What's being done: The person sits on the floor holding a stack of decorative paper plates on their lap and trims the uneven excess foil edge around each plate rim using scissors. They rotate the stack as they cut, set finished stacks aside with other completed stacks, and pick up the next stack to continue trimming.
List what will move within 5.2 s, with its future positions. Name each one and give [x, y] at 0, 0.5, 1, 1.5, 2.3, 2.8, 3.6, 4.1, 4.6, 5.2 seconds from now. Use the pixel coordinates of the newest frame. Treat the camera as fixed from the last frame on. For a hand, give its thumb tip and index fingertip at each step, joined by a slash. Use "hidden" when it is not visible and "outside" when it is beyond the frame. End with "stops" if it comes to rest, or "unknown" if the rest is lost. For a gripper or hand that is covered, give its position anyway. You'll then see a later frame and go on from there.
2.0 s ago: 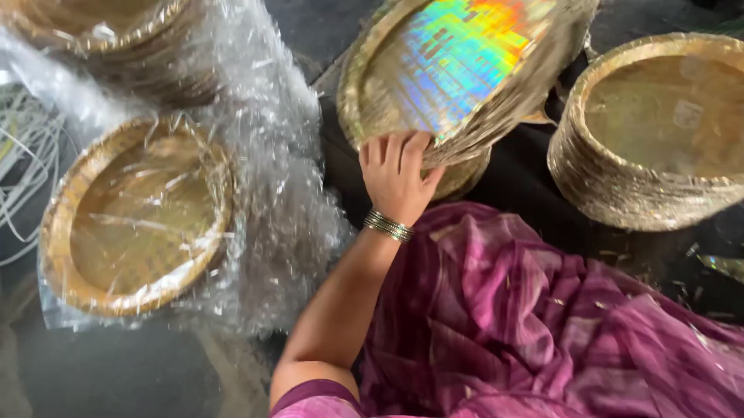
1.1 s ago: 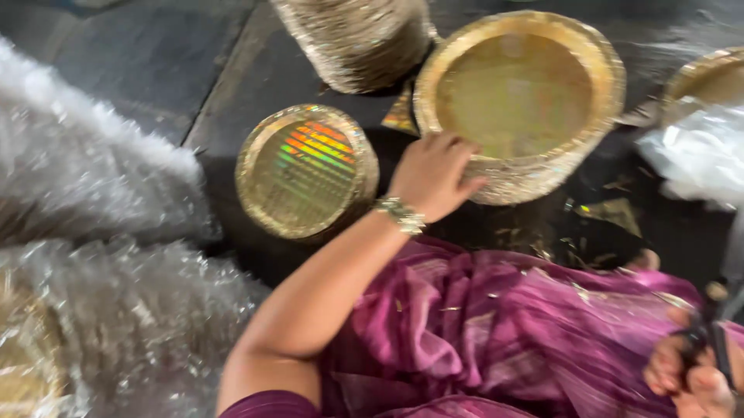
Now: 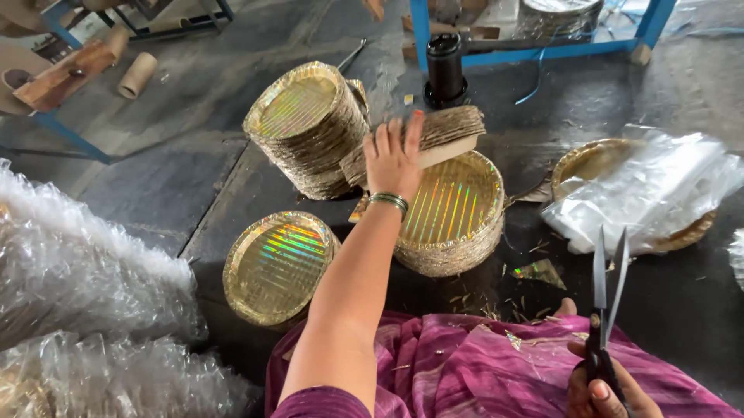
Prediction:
stack of gold holographic paper plates: [416, 144] [443, 269] outside outside outside outside outside outside outside outside
black-handled metal scissors: [599, 325] [689, 348] outside outside outside outside outside outside outside outside
left hand: [425, 170]/[417, 117] [357, 310]/[328, 264] outside/[376, 351] outside/[400, 378] outside/[383, 344] [406, 416]/[418, 319] outside [398, 409]/[383, 295] outside/[406, 367] outside/[397, 330]
right hand: [599, 388]/[575, 347] [614, 393]/[654, 340] outside/[633, 411] outside outside/[671, 393] unknown

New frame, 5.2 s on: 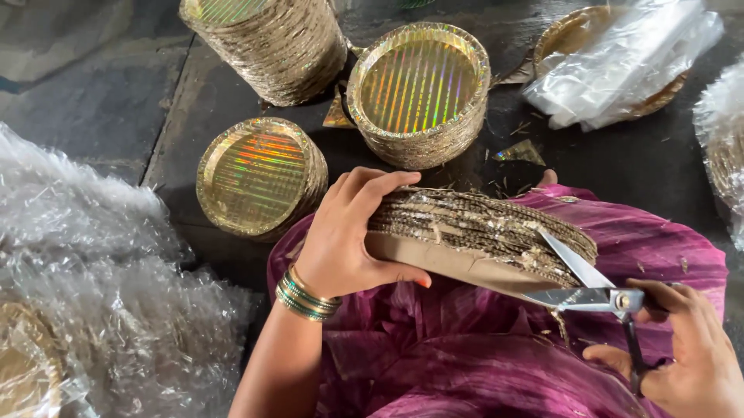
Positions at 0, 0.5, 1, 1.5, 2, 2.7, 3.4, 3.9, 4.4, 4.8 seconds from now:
stack of gold holographic paper plates: [479, 242] [488, 243] [488, 243] [488, 245] [492, 244] [493, 243] [480, 252] [476, 249] [483, 253] [490, 256]
black-handled metal scissors: [618, 301] [607, 289] [626, 291] [616, 283] [619, 280] [569, 351] [606, 302] [636, 263] [626, 263] [669, 260]
left hand: [431, 281]/[413, 174] [438, 278]/[422, 177] [438, 276]/[419, 177] [443, 278]/[425, 178] [446, 272]/[424, 176] [448, 267]/[419, 173] [444, 282]/[416, 171] [446, 291]/[417, 182] [449, 290]/[423, 194] [453, 291]/[427, 196]
right hand: [589, 351]/[638, 281] [587, 333]/[632, 275] [590, 354]/[651, 280] [592, 349]/[658, 262] [599, 329]/[638, 298] [572, 351]/[607, 301] unknown

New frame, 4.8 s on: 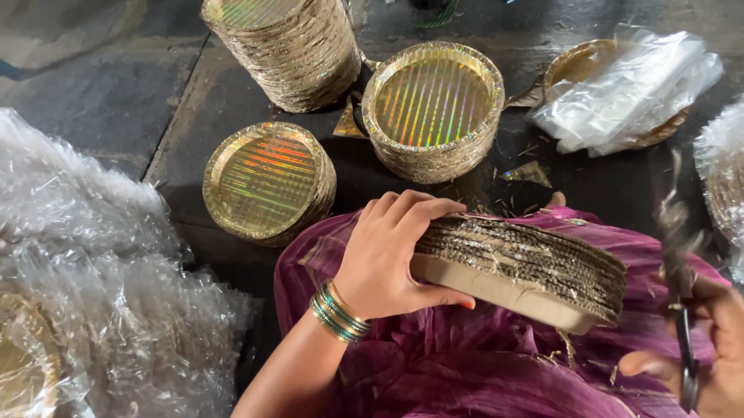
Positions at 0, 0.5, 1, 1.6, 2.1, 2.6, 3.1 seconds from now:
stack of gold holographic paper plates: [516, 269] [497, 271] [490, 265] [525, 258] [523, 268] [541, 268] [540, 267]
black-handled metal scissors: [679, 284] [640, 288] [695, 285] [583, 373] [648, 302] [635, 299] [655, 288]
left hand: [474, 302]/[454, 205] [466, 305]/[450, 208] [461, 304]/[442, 206] [478, 289]/[456, 193] [479, 298]/[463, 200] [489, 298]/[478, 204] [492, 296]/[476, 200]
right hand: [623, 355]/[660, 293] [635, 368]/[674, 263] [673, 337]/[698, 284] [619, 395]/[645, 336] [624, 378]/[678, 288] [617, 354]/[651, 309] [608, 356]/[680, 278]

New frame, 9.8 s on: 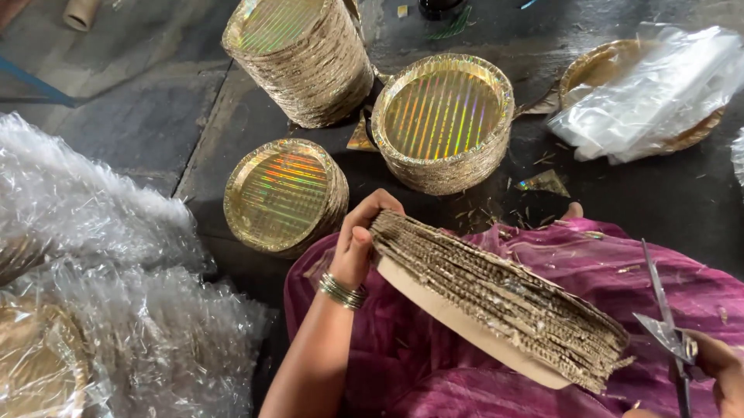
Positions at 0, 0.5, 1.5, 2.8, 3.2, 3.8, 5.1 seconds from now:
stack of gold holographic paper plates: [498, 302] [524, 324] [531, 297] [545, 304] [547, 301] [562, 301] [562, 298]
black-handled metal scissors: [703, 353] [701, 391] [705, 383] hidden [672, 376] [667, 345] [664, 322]
left hand: [365, 242]/[399, 218] [429, 250]/[438, 235] [433, 227]/[428, 218] [471, 262]/[477, 252] [476, 256]/[477, 238] [501, 267]/[507, 235] [511, 260]/[522, 223]

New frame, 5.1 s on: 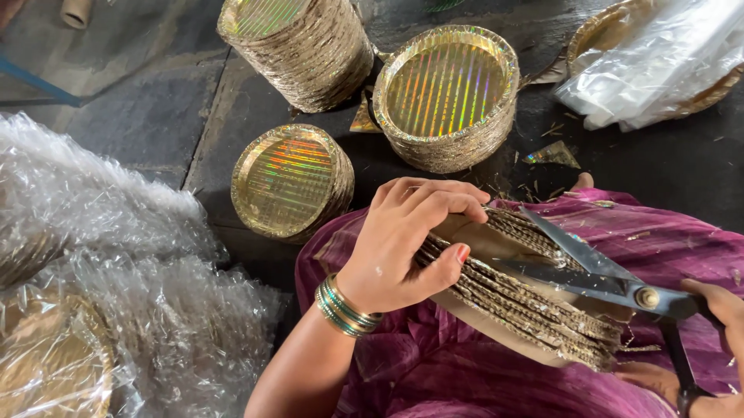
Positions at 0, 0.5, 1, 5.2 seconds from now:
stack of gold holographic paper plates: [514, 286] [523, 286] [514, 279] [499, 265]
black-handled metal scissors: [646, 298] [693, 305] [672, 352] [730, 352]
left hand: [463, 251]/[472, 212] [467, 250]/[476, 213] [454, 234]/[464, 204] [443, 223]/[446, 220]
right hand: [643, 365]/[688, 284] [629, 360]/[686, 303] [639, 410]/[663, 353] outside/[710, 356]

